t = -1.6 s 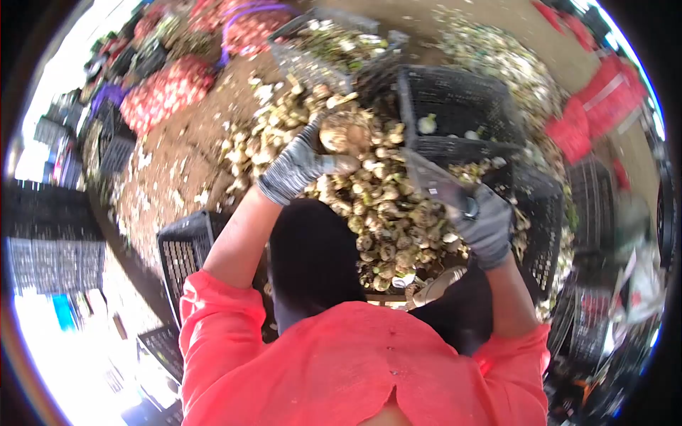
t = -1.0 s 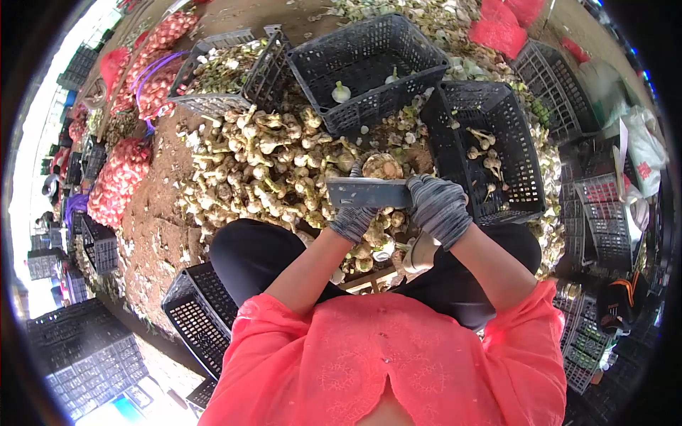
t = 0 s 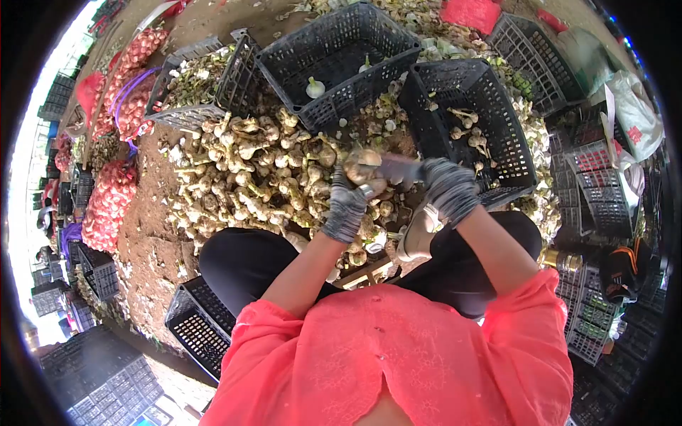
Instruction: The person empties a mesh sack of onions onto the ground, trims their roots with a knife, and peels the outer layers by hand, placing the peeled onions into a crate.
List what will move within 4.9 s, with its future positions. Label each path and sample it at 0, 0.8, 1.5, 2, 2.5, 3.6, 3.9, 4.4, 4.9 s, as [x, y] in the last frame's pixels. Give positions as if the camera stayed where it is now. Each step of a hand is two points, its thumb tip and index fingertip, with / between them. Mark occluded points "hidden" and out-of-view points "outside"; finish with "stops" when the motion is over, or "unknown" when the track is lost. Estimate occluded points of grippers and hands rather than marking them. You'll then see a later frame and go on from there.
broad-bladed knife: [394, 166] [414, 167] [375, 161] [329, 99] [303, 102] [296, 133] [296, 133] [311, 134] [304, 160]
onion with green stalk: [363, 166] [357, 172] [242, 150] [195, 148] [251, 146] [331, 173] [302, 173] [277, 177] [327, 160]
left hand: [367, 178]/[358, 156] [370, 206]/[375, 186] [229, 147]/[250, 139] [176, 153]/[200, 138] [247, 153]/[252, 140] [356, 188]/[340, 178] [300, 175]/[308, 171] [267, 183]/[272, 172] [313, 161]/[320, 154]
right hand: [439, 176]/[440, 167] [442, 175]/[446, 173] [377, 181]/[387, 185] [343, 120]/[349, 110] [326, 107]/[328, 93] [333, 190]/[344, 172] [312, 174]/[309, 161] [333, 147]/[328, 133] [330, 164]/[326, 154]

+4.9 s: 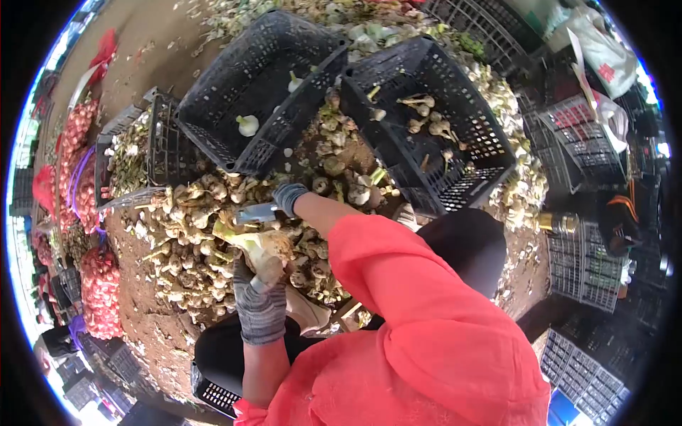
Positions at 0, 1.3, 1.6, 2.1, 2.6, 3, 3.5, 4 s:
broad-bladed knife: [259, 212] hidden hidden hidden hidden hidden hidden [475, 186]
onion with green stalk: [270, 249] [320, 156] [290, 161] [274, 223] [282, 194] [281, 201] [308, 228] [279, 220]
left hand: [254, 260]/[261, 242] [310, 228]/[286, 200] [288, 273]/[230, 235] [185, 319]/[223, 279] [225, 268]/[230, 234] [225, 297]/[229, 248] [248, 308]/[257, 247] [231, 242]/[258, 227]
right hand: [286, 210]/[279, 198] [415, 131]/[407, 119] [255, 260]/[245, 229] [242, 264]/[230, 242] [260, 221]/[252, 202] [267, 230]/[256, 216] [263, 240]/[252, 221] [275, 229]/[276, 199]

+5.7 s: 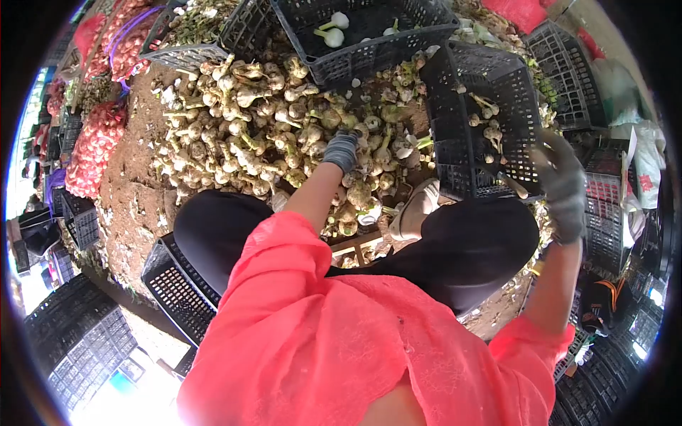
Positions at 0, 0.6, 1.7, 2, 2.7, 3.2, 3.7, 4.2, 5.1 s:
onion with green stalk: hidden [335, 135] [392, 111] [381, 131] [356, 144] [357, 125] [362, 128] [349, 109] [350, 140]
left hand: [361, 142]/[352, 130] [352, 162]/[328, 110] [387, 132]/[387, 107] [370, 121]/[369, 111] [333, 141]/[335, 127] [315, 130]/[325, 118] [287, 142]/[319, 116] [266, 120]/[288, 98] [325, 142]/[321, 125]
right hand: [535, 160]/[540, 142] [347, 127]/[354, 111] [408, 128]/[402, 87] [381, 162]/[388, 115] [364, 163]/[348, 107] [366, 107]/[343, 112] [377, 113]/[344, 114] [356, 124]/[343, 98] [354, 159]/[349, 109]

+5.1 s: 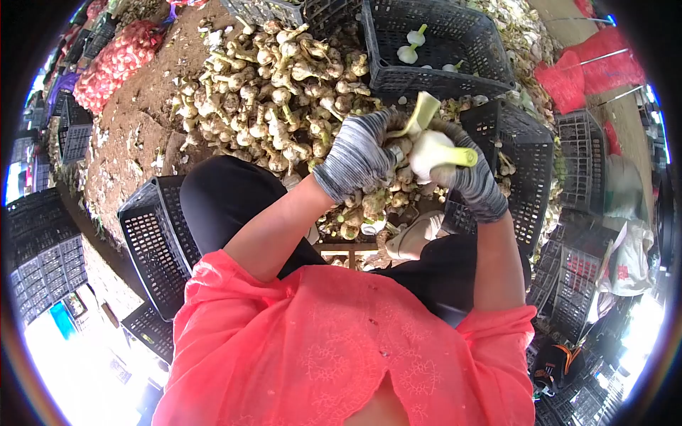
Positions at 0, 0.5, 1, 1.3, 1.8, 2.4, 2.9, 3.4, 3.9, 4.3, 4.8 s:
onion with green stalk: [432, 154] [459, 151] [487, 133] [462, 134] [425, 127] [431, 137] [454, 148] [440, 151] [445, 153] [432, 149] [400, 40]
left hand: [410, 146]/[410, 129] [389, 128]/[385, 110] [399, 191]/[403, 169] [406, 156]/[402, 133] [427, 157]/[408, 106] [427, 149]/[418, 117] [402, 130]/[397, 121] [426, 144]/[430, 129] [428, 152]/[429, 137] [411, 213]/[413, 198] [412, 169]/[418, 167]
right hand: [437, 172]/[434, 127] [489, 140]/[460, 111] [507, 124]/[487, 120] [481, 117]/[457, 120] [442, 114]/[441, 121] [454, 126]/[439, 134] [475, 128]/[457, 121] [464, 138]/[461, 127] [469, 139]/[465, 129] [451, 125]/[452, 138] [419, 174]/[415, 157]

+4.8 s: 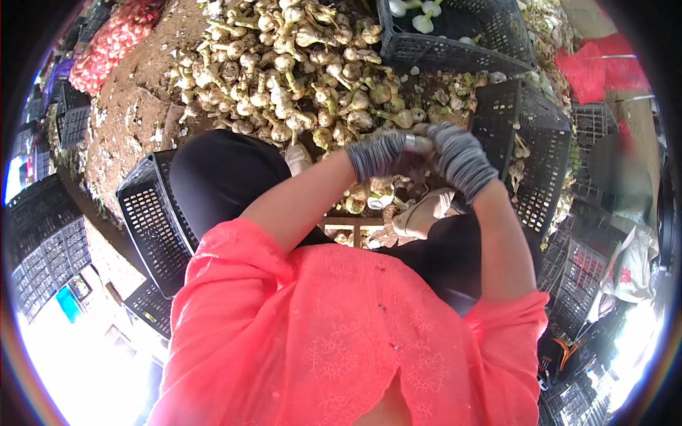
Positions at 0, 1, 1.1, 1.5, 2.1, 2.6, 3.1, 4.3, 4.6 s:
onion with green stalk: hidden [464, 177] [477, 171] [444, 145] [451, 149] [455, 151] [448, 136] [459, 139] [459, 138]
left hand: [426, 144]/[432, 142] [449, 174]/[457, 150] [464, 162]/[467, 131] [438, 135]/[430, 105] [438, 146]/[438, 110] [429, 129]/[431, 107] [417, 125]/[421, 113] [420, 140]/[431, 117] [417, 145]/[431, 123]
right hand: [433, 150]/[430, 132] [508, 209]/[536, 163] [463, 191]/[494, 131] [418, 162]/[450, 114] [435, 171]/[447, 116] [462, 150]/[452, 121] [453, 142]/[443, 115] [472, 155]/[450, 120] [479, 143]/[447, 113]

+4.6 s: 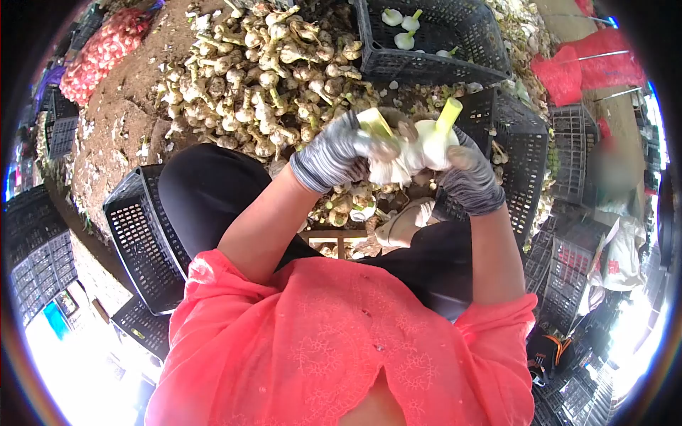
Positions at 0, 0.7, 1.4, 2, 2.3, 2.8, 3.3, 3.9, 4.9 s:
onion with green stalk: [435, 145] [432, 142] [488, 138] [429, 119] [422, 138] [430, 156] [442, 140] [444, 138] [432, 130]
left hand: [396, 152]/[409, 132] [410, 153]/[410, 123] [397, 130]/[395, 118] [416, 145]/[412, 100] [422, 147]/[421, 137] [421, 144]/[423, 151] [423, 139]/[424, 138] [422, 144]/[423, 132] [409, 126]/[409, 129]
right hand: [454, 148]/[423, 123] [423, 156]/[433, 114] [508, 116]/[472, 94] [450, 112]/[434, 110] [435, 124]/[429, 136] [441, 128]/[440, 128] [459, 129]/[468, 122] [468, 136]/[472, 120] [457, 134]/[458, 117]

